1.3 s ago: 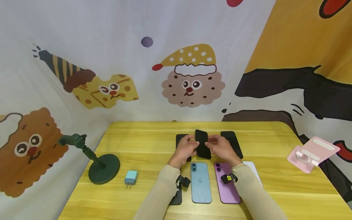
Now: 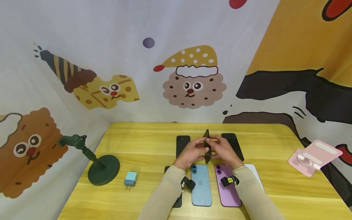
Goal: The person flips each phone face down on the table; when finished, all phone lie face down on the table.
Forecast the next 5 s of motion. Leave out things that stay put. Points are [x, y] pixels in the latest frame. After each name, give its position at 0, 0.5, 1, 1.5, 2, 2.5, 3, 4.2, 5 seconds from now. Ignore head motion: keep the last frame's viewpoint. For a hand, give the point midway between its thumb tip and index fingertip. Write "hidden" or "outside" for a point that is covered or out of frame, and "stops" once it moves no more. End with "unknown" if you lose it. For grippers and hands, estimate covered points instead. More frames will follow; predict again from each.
left hand: [209, 143] [206, 141] [202, 141] [201, 140] [201, 143] [201, 146] [200, 147] [217, 146] [230, 151]
right hand: [208, 138] [212, 138] [212, 136] [214, 137] [214, 139] [214, 143] [214, 145] [226, 141] [242, 144]

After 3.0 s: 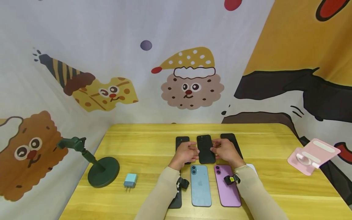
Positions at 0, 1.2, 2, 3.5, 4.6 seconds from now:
left hand: [199, 148] [216, 146] [229, 151] [230, 147] [230, 147]
right hand: [213, 145] [225, 141] [240, 144] [232, 143] [243, 140]

